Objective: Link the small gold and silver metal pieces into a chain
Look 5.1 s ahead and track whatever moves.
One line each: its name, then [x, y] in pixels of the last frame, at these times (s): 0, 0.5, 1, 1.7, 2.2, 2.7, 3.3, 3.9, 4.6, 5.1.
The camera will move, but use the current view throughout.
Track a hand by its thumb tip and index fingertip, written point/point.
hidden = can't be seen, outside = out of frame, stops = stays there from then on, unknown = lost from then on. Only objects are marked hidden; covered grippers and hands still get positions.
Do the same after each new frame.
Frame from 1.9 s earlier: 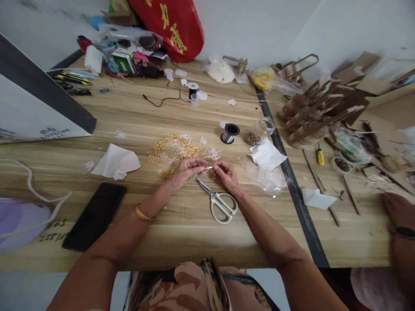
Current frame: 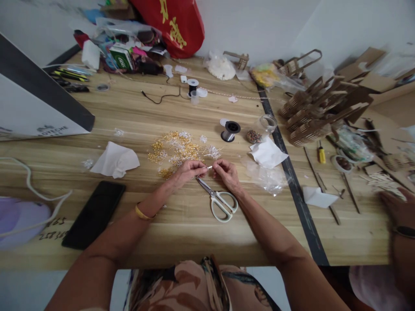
left hand: [209, 171]/[207, 174] [210, 174]/[208, 173] [211, 173]/[209, 173] [210, 173]/[208, 172] [210, 171]/[208, 174] [209, 172]/[208, 172] [209, 168]/[206, 173] [208, 168]/[207, 166] [207, 168]/[206, 167] [206, 163]/[203, 166]

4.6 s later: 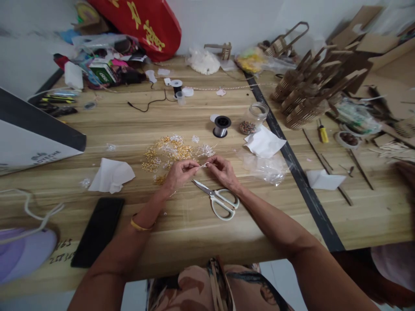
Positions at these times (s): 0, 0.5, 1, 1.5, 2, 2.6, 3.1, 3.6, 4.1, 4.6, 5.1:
small gold and silver chain: [202, 166] [199, 166] [197, 165] [193, 162] [192, 163] [193, 165] [184, 163] [190, 166] [194, 166] [202, 161] [202, 153]
left hand: [200, 169]/[200, 168] [198, 164]/[195, 168] [192, 162]/[194, 161] [184, 158]/[185, 157] [177, 157]/[180, 156] [182, 156]/[184, 151] [177, 153]/[182, 147] [157, 147]/[197, 145] [170, 157]/[203, 149] [195, 156]/[205, 151] [197, 164]/[202, 163]
right hand: [207, 164]/[207, 165] [208, 164]/[208, 165] [211, 161]/[212, 163] [213, 160]/[213, 164] [213, 160]/[213, 162] [207, 168]/[204, 169] [207, 168]/[205, 168] [206, 173]/[200, 163] [213, 163]/[213, 165] [218, 125]/[219, 130] [259, 87]/[255, 93]

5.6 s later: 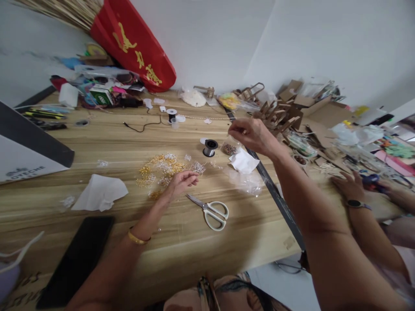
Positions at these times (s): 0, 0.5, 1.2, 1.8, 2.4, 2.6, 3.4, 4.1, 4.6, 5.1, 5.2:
small gold and silver chain: [202, 168] [208, 178] [205, 179] [200, 179] [203, 177] [198, 176] [190, 168] [194, 156] [196, 155] [199, 170] [199, 170]
white-handled scissors: [209, 210] [209, 210] [209, 210] [209, 210] [209, 210] [209, 210] [209, 210] [211, 210] [232, 203] stops
left hand: [198, 177]/[199, 176] [216, 184]/[214, 188] [199, 182]/[202, 183] [187, 175]/[192, 176] [191, 176]/[196, 171] [190, 170]/[196, 166] [188, 158]/[188, 161] [199, 142]/[198, 146] [204, 140]/[202, 143] [209, 151]/[209, 154] [205, 159]/[206, 161]
right hand: [234, 133]/[230, 135] [213, 180]/[211, 183] [218, 168]/[217, 168] [219, 168]/[219, 169] [215, 170]/[216, 170] [206, 169]/[206, 170] [200, 172]/[196, 163] [214, 214]/[210, 206] [234, 205]/[233, 197] [197, 185]/[197, 186] [198, 182]/[199, 186]

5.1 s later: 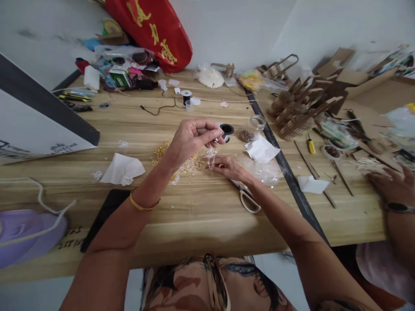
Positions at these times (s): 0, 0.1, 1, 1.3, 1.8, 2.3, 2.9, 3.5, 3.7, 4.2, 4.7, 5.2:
small gold and silver chain: [211, 154] [211, 154] [211, 173] [211, 171] [212, 168] [213, 169] [214, 170] stops
left hand: [223, 131]/[223, 136] [218, 140]/[219, 143] [207, 195]/[209, 195] [205, 195]/[206, 198] [203, 193]/[211, 191] [203, 190]/[203, 190] [198, 185]/[202, 185] [199, 187]/[197, 189] [198, 188]/[197, 189] [195, 187]/[192, 191] [194, 185]/[193, 189] [193, 183]/[196, 184]
right hand: [208, 169]/[208, 170] [210, 166]/[210, 171] [222, 164]/[217, 159] [226, 169]/[219, 156] [211, 193]/[209, 191] [211, 194]/[209, 194] [213, 192]/[209, 193] [210, 194]/[209, 196] [211, 189]/[212, 191] [205, 176]/[199, 173] [201, 181]/[201, 181] [202, 180]/[202, 180]

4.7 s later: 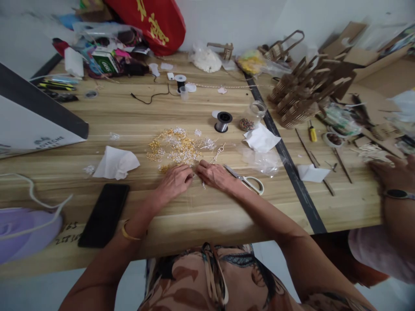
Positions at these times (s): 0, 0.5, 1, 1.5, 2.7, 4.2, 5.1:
left hand: [191, 177]/[190, 181] [190, 176]/[193, 176] [187, 181]/[189, 183] [201, 190]/[202, 192] [200, 189]/[198, 192] [195, 194]/[194, 196] [167, 199]/[170, 201]
right hand: [199, 173]/[198, 173] [199, 172]/[200, 172] [200, 173]/[199, 172] [204, 184]/[203, 184] [210, 185]/[205, 186] [210, 197]/[205, 177] [190, 197]/[191, 198]

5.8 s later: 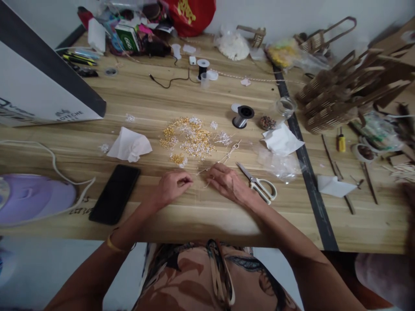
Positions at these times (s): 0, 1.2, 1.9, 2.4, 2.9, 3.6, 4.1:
small gold and silver chain: [225, 159] [223, 155] [224, 157] [218, 167] [222, 162] stops
left hand: [191, 182]/[191, 184] [202, 161]/[201, 161] [203, 162]/[200, 161] [202, 162]/[198, 162] [200, 161]/[196, 161] [199, 160]/[195, 160] [206, 166]/[203, 166]
right hand: [209, 181]/[205, 180] [203, 162]/[204, 163] [203, 162]/[203, 164] [225, 145]/[222, 146] [234, 138]/[234, 139] [260, 117]/[261, 122] [234, 157]/[230, 160]

